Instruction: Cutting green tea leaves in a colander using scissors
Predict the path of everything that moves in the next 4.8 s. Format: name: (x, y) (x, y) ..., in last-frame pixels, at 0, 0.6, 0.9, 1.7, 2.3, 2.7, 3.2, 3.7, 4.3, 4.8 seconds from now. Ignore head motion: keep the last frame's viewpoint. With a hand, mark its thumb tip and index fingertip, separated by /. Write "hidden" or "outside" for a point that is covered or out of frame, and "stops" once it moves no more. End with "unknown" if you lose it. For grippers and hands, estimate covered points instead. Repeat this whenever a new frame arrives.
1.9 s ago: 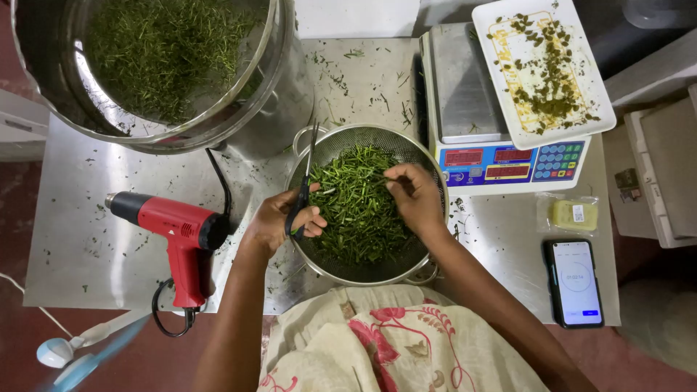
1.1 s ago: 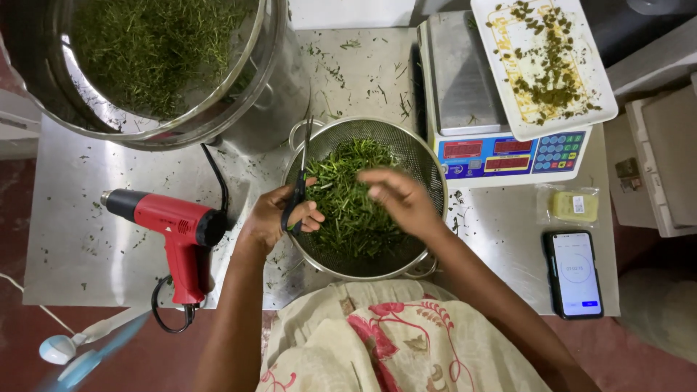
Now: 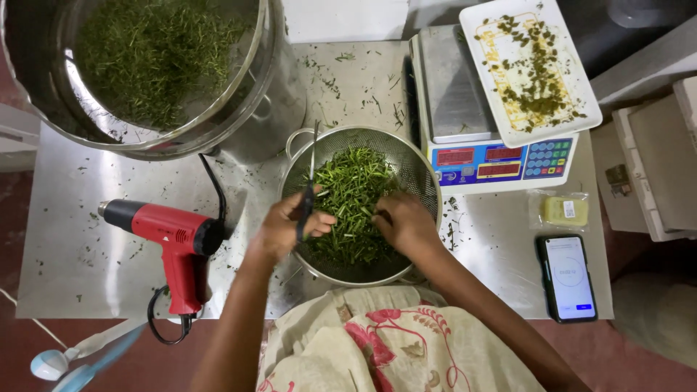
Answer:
black-handled scissors: (308, 193) (353, 205) (353, 206) (345, 198) (361, 206) stops
left hand: (328, 217)/(322, 185) (353, 241)/(353, 200) (356, 238)/(354, 203) (358, 229)/(348, 200) (368, 237)/(364, 204) (362, 234)/(364, 201) (362, 235)/(361, 202) (364, 242)/(367, 203) (359, 242)/(364, 205) (362, 241)/(362, 203)
right hand: (375, 215)/(378, 211) (385, 202)/(384, 197) (381, 200)/(374, 192) (383, 197)/(374, 189) (395, 182)/(391, 178) (387, 187)/(382, 186) (393, 182)/(393, 178) (377, 195)/(379, 190) (380, 191)/(378, 191) (381, 187)/(381, 189)

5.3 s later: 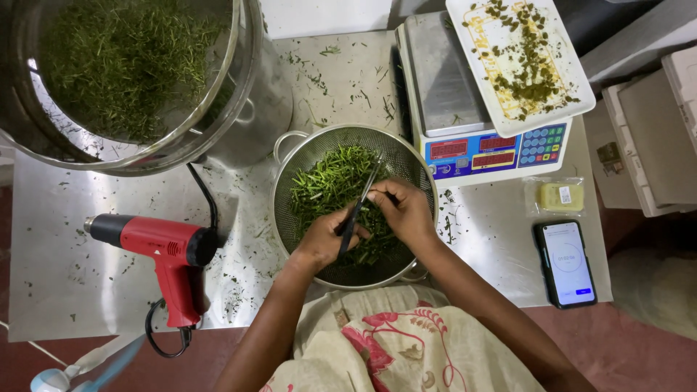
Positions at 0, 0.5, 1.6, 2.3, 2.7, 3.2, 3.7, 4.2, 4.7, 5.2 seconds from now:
black-handled scissors: (357, 206) (353, 203) (358, 206) (362, 205) (352, 206) (323, 222) (314, 225) (311, 223) (308, 214) (321, 216)
left hand: (357, 242)/(361, 203) (359, 237)/(356, 202) (362, 241)/(356, 193) (363, 239)/(361, 195) (357, 233)/(354, 203) (341, 256)/(327, 206) (333, 262)/(336, 221) (331, 255)/(334, 217) (331, 241)/(329, 210) (341, 246)/(338, 209)
right hand: (370, 192)/(368, 192) (372, 191)/(370, 184) (379, 185)/(380, 181) (376, 188)/(377, 196) (379, 184)/(378, 183) (367, 218)/(373, 188) (372, 181)/(369, 167) (362, 194)/(360, 194) (374, 180)/(372, 179) (374, 189)/(373, 188)

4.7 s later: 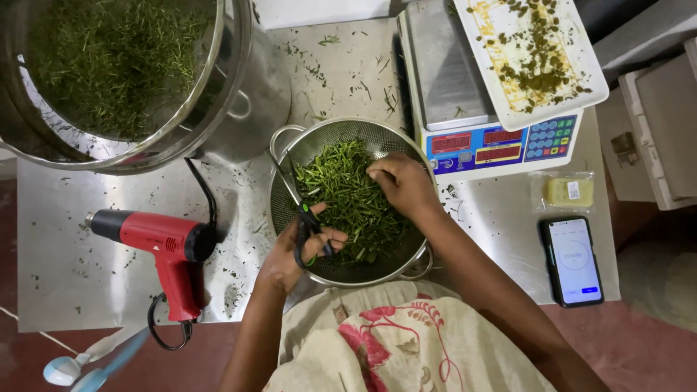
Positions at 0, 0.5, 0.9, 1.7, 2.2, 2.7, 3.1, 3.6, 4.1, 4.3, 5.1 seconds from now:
black-handled scissors: (302, 209) (315, 211) (345, 213) (347, 210) (349, 209) (347, 208) (344, 206) (346, 211) (340, 209) (338, 208) (348, 211)
left hand: (325, 237)/(324, 204) (336, 242)/(334, 204) (354, 247)/(352, 206) (355, 240)/(359, 211) (354, 243)/(360, 213) (353, 239)/(360, 212) (354, 241)/(359, 207) (351, 247)/(353, 206) (345, 245)/(350, 209) (343, 241)/(349, 207) (348, 247)/(348, 206)
right hand: (370, 173)/(368, 172) (370, 183)/(369, 182) (370, 183)/(367, 183) (365, 190)/(363, 186) (362, 191)/(360, 190) (361, 189)/(361, 189) (368, 181)/(367, 185) (358, 188)/(357, 192) (365, 189)/(360, 191) (367, 181)/(362, 181) (364, 188)/(383, 176)

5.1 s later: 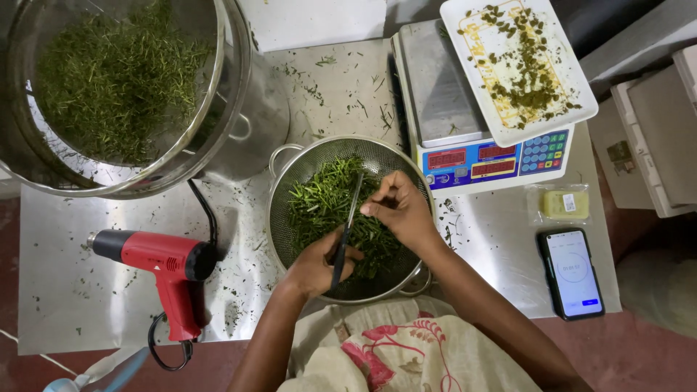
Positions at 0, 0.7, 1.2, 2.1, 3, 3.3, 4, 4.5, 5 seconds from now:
black-handled scissors: (347, 229) (328, 236) (286, 242) (295, 232) (269, 265) (264, 252) (282, 233) stops
left hand: (348, 265)/(348, 223) (338, 272)/(341, 228) (304, 268)/(302, 227) (304, 265)/(310, 227) (290, 295)/(279, 252) (286, 280)/(275, 242) (304, 262)/(296, 227) stops
right hand: (363, 207)/(381, 194) (363, 218)/(363, 195) (337, 240)/(324, 233) (405, 205)/(384, 190) (359, 227)/(343, 205) (394, 217)/(383, 204) (382, 212)/(360, 194) (396, 245)/(388, 246) (386, 237)/(373, 234)

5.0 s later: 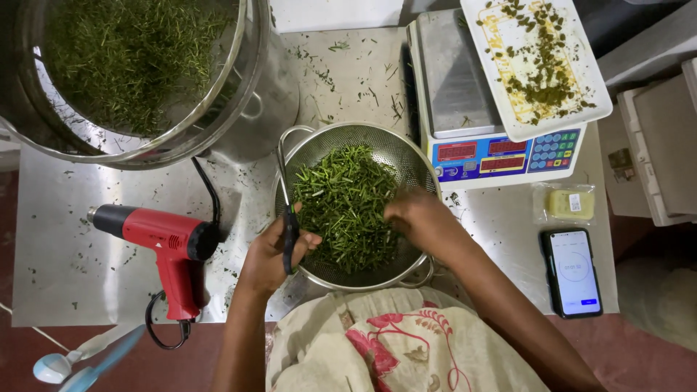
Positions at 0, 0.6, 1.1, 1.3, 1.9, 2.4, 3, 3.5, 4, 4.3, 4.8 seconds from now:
black-handled scissors: (288, 210) (289, 210) (291, 209) (290, 207) (293, 209) (293, 207) (340, 219) (346, 219) stops
left hand: (311, 239)/(305, 208) (309, 239)/(303, 208) (310, 237)/(302, 207) (310, 235)/(302, 205) (312, 237)/(304, 207) (312, 236)/(304, 207) (347, 260)/(339, 209) (349, 257)/(343, 210) (356, 261)/(350, 214) (355, 255)/(353, 212) (352, 259)/(350, 212)
right hand: (393, 224)/(380, 220) (401, 189)/(385, 182) (386, 233)/(370, 202) (380, 206)/(366, 181) (402, 222)/(397, 225) (392, 221)/(389, 224) (372, 202)/(370, 188) (372, 209)/(369, 191) (363, 212)/(369, 210) (362, 208)/(365, 207) (370, 195)/(372, 192)

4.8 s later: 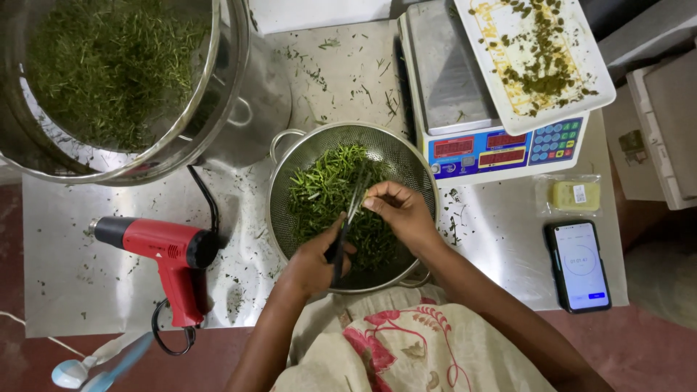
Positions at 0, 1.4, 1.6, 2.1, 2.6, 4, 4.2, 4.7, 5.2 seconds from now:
left hand: (349, 263)/(345, 215) (350, 255)/(342, 201) (352, 254)/(343, 200) (348, 254)/(347, 205) (340, 258)/(345, 213) stops

